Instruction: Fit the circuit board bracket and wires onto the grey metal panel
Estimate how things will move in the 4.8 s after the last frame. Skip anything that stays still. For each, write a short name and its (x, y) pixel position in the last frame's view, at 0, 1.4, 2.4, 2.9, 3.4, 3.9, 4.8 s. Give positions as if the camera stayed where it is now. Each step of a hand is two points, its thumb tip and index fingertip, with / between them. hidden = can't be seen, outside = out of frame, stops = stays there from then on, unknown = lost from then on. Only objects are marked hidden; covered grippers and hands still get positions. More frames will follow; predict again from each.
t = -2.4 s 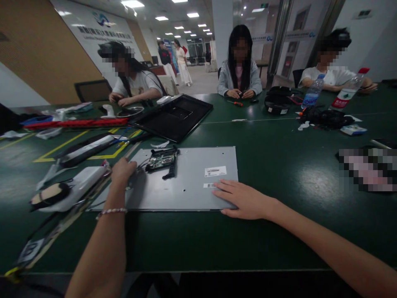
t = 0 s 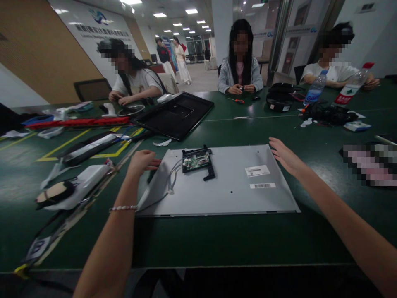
grey metal panel: (218, 180) (238, 181) (254, 184) stops
black circuit board bracket with wires: (197, 161) (197, 161) (224, 161) (239, 167) (243, 169) (246, 172) (250, 176)
left hand: (158, 155)/(157, 156) (176, 150)/(177, 151) (216, 172)/(213, 148) (228, 179)/(227, 155) (232, 182)/(230, 153) (235, 187)/(230, 153) (240, 194)/(237, 158)
right hand: (269, 142)/(267, 138) (289, 139)/(286, 137) (281, 153)/(283, 146) (281, 153)/(283, 146) (281, 153)/(283, 145) (283, 155)/(284, 147) (266, 183)/(259, 154)

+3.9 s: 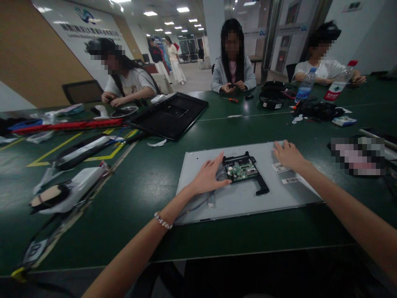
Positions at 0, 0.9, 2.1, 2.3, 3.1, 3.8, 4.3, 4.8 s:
long white tape strip: (158, 144) (158, 144) (161, 141) (161, 141) (198, 162) (195, 165) stops
short white tape piece: hidden hidden hidden hidden hidden (234, 155) (250, 154) (250, 155)
left hand: (229, 183)/(223, 151) (234, 189)/(230, 155) (158, 145)/(158, 148) (156, 145)/(156, 147) (193, 171)/(196, 171) (225, 159)/(228, 159) (244, 157)/(244, 159) (245, 158)/(245, 160)
right hand: (275, 151)/(276, 143) (258, 177)/(251, 150) stops

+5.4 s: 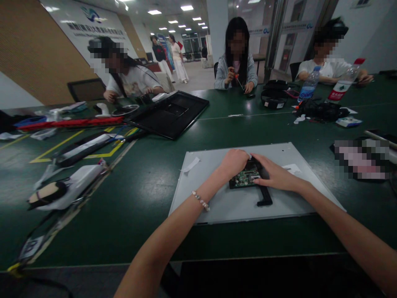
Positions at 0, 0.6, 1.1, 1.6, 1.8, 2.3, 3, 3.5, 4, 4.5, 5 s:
long white tape strip: (192, 165) (192, 165) (192, 165) (191, 167) (197, 174) (211, 183) (214, 186) (215, 188) (215, 188) (215, 189) (216, 191)
left hand: (246, 159)/(245, 163) (235, 156)/(241, 151) (189, 156)/(199, 152) (194, 160)/(196, 161) (195, 161)/(196, 162) (205, 177)/(209, 175) (207, 181)/(212, 177) (213, 184)/(213, 184) (215, 192)/(213, 183) (216, 194)/(214, 184) (218, 198)/(214, 184)
right hand: (255, 182)/(251, 154) (255, 182)/(251, 154) (255, 182)/(251, 154) (256, 181)/(252, 154) (257, 178)/(252, 152) (246, 188)/(236, 164) (225, 197)/(219, 198) (223, 202)/(218, 200) (222, 215)/(216, 205) (221, 220)/(218, 207) (232, 267)/(222, 214)

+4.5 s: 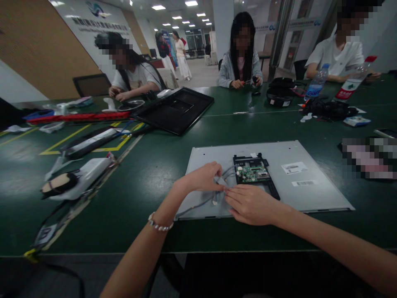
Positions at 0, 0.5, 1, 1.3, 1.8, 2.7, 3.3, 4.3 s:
grey metal panel: (254, 179) (254, 179) (254, 179) (254, 179) (254, 179) (231, 176) (199, 172) (188, 171)
black circuit board bracket with wires: (251, 171) (251, 171) (251, 171) (251, 171) (251, 171) (251, 171) (251, 171) (184, 162)
left hand: (223, 188)/(220, 179) (225, 192)/(220, 179) (227, 186)/(220, 174) (211, 177)/(208, 168) (186, 191)/(182, 177) (169, 198)/(153, 186) (170, 198)/(163, 187) (198, 183)/(194, 162)
right hand: (229, 213)/(225, 200) (240, 258)/(229, 207) (300, 191)/(291, 169) (322, 174)/(317, 161) (322, 177)/(318, 162) (282, 197)/(270, 178) (240, 191)/(233, 174) (221, 189)/(219, 172)

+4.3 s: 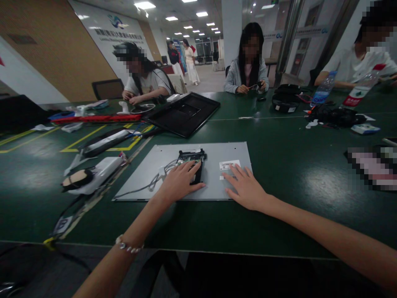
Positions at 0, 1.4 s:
black circuit board bracket with wires: (190, 163) (181, 155)
left hand: (203, 183)/(200, 163) (169, 175)/(166, 167)

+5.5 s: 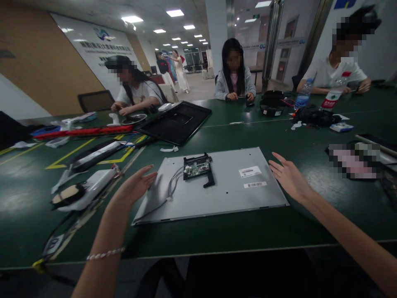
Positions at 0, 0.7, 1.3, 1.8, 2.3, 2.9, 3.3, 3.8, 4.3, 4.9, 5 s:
grey metal panel: (212, 184) (241, 185) stops
black circuit board bracket with wires: (197, 167) (197, 167) (225, 166) (226, 169) (240, 175) (244, 177) (244, 177) (245, 176) stops
left hand: (148, 171)/(152, 166) (191, 174)/(186, 167) (223, 179)/(217, 152) (218, 180)/(216, 152) (231, 187)/(228, 158) (238, 191)/(234, 159) (237, 192)/(234, 159) (234, 192)/(233, 158) (237, 195)/(236, 160) (180, 151)/(179, 142) (180, 150)/(180, 145)
right hand: (281, 160)/(274, 153) (294, 164)/(293, 154) (265, 170)/(263, 160) (268, 168)/(264, 160) (274, 168)/(268, 159) (274, 168)/(268, 159) (274, 168)/(268, 160) (256, 179)/(249, 156) (258, 184)/(250, 161) (259, 173)/(253, 154) (259, 172)/(253, 154)

